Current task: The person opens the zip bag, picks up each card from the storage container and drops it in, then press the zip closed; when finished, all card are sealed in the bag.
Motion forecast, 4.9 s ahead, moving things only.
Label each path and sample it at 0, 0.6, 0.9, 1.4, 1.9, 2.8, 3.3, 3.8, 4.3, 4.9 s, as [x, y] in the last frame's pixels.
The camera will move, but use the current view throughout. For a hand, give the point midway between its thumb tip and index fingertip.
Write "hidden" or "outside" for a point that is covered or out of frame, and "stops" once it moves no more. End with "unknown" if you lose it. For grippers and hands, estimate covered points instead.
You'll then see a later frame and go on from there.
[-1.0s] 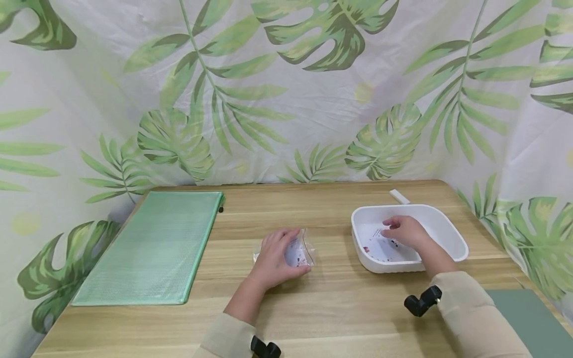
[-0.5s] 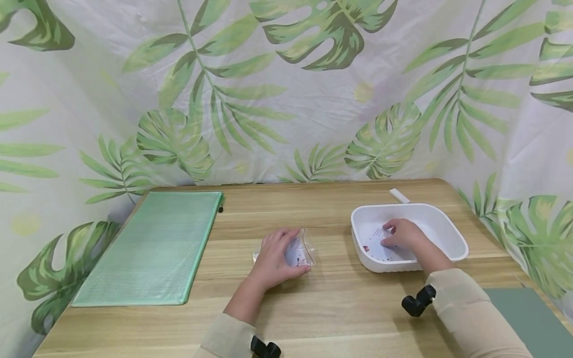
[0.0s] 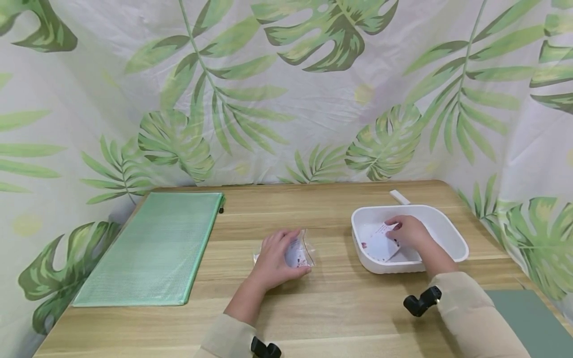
white card with floral print: [381, 243] [382, 223] [377, 217] [340, 234] [331, 244] [303, 250] [297, 253] [293, 253] [289, 248] [295, 261]
left hand: [295, 247] [295, 247] [295, 247] [295, 247] [294, 247] [295, 247] [295, 247] [294, 245] [289, 236] [276, 225]
right hand: [375, 229] [386, 210] [381, 205] [348, 222] [337, 230] [306, 240] [297, 246] [301, 244] [297, 241] [305, 228]

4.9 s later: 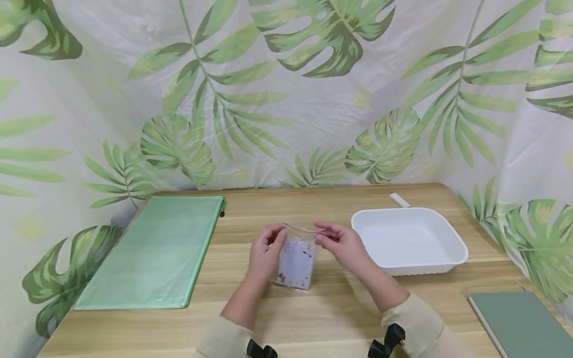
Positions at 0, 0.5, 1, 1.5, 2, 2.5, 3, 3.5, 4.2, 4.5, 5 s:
white card with floral print: [295, 264] [306, 261] stops
right hand: [305, 231] [309, 221] [305, 220] [286, 234] [286, 235] [297, 235] [313, 233] [308, 225] [301, 228] [303, 229] [303, 232]

